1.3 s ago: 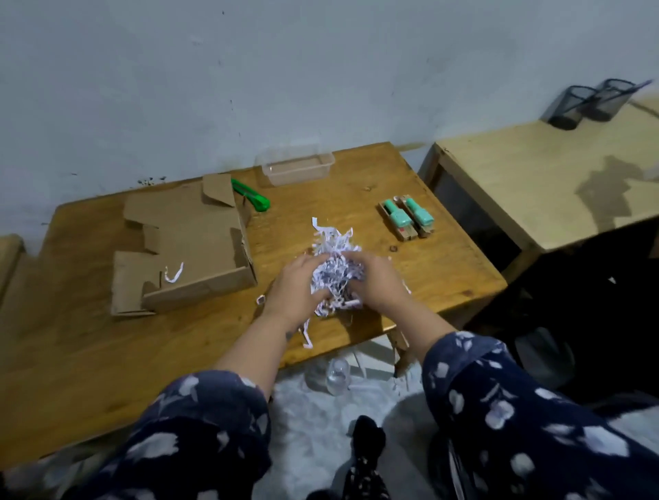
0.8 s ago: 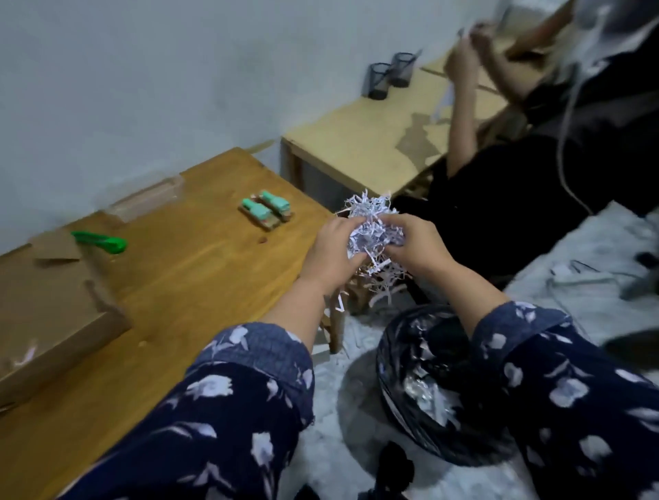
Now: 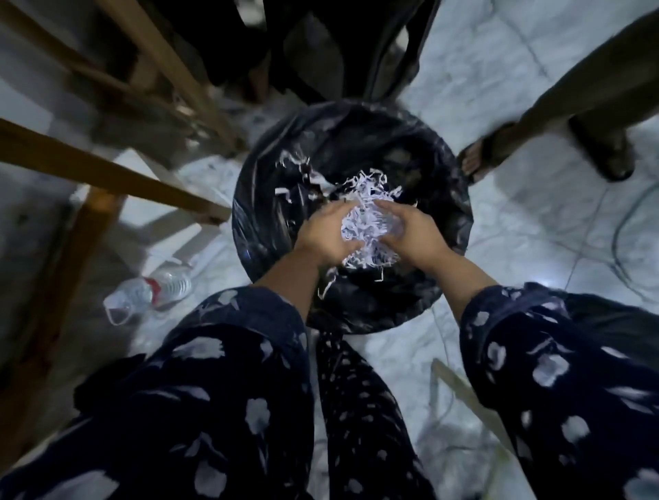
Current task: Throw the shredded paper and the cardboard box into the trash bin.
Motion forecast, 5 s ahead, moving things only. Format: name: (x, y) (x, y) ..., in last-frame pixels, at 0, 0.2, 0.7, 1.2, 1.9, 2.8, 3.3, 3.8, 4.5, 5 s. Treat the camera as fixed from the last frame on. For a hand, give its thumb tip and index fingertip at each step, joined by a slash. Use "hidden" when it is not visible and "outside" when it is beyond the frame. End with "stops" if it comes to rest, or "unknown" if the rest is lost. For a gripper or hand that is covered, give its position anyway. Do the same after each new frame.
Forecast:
white shredded paper: (368, 222) (360, 236) (346, 238) (346, 238) (346, 238) (346, 238) (346, 238) (346, 238) hidden hidden
open brown cardboard box: outside outside outside outside outside outside hidden hidden (350, 192) (345, 225)
left hand: (362, 241)/(354, 198) (352, 246)/(346, 213) (195, 106)/(200, 62) unknown
right hand: (384, 240)/(377, 204) (378, 244)/(370, 222) (244, 86)/(224, 60) unknown

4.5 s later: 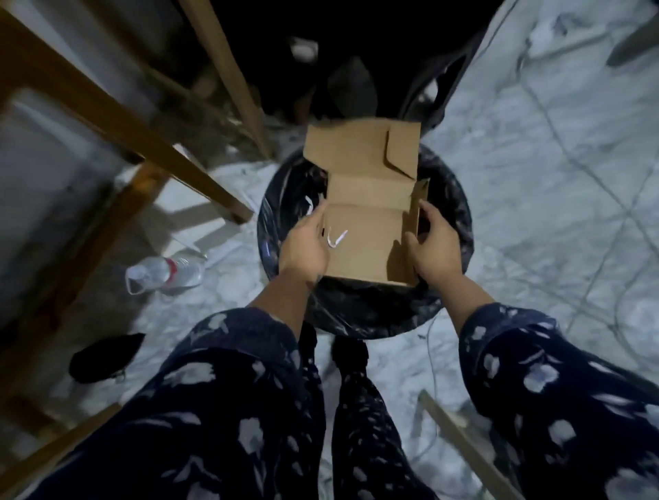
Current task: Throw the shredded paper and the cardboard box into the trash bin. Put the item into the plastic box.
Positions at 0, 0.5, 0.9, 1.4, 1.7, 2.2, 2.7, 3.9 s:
open brown cardboard box: (367, 206) (357, 237) (351, 244) (351, 244) (351, 244) hidden hidden hidden
left hand: (315, 231)/(323, 192) (338, 247)/(336, 223) (284, 161)/(289, 136) outside outside outside outside outside
right hand: (409, 233)/(421, 200) (384, 249)/(383, 233) (352, 170)/(345, 148) outside unknown

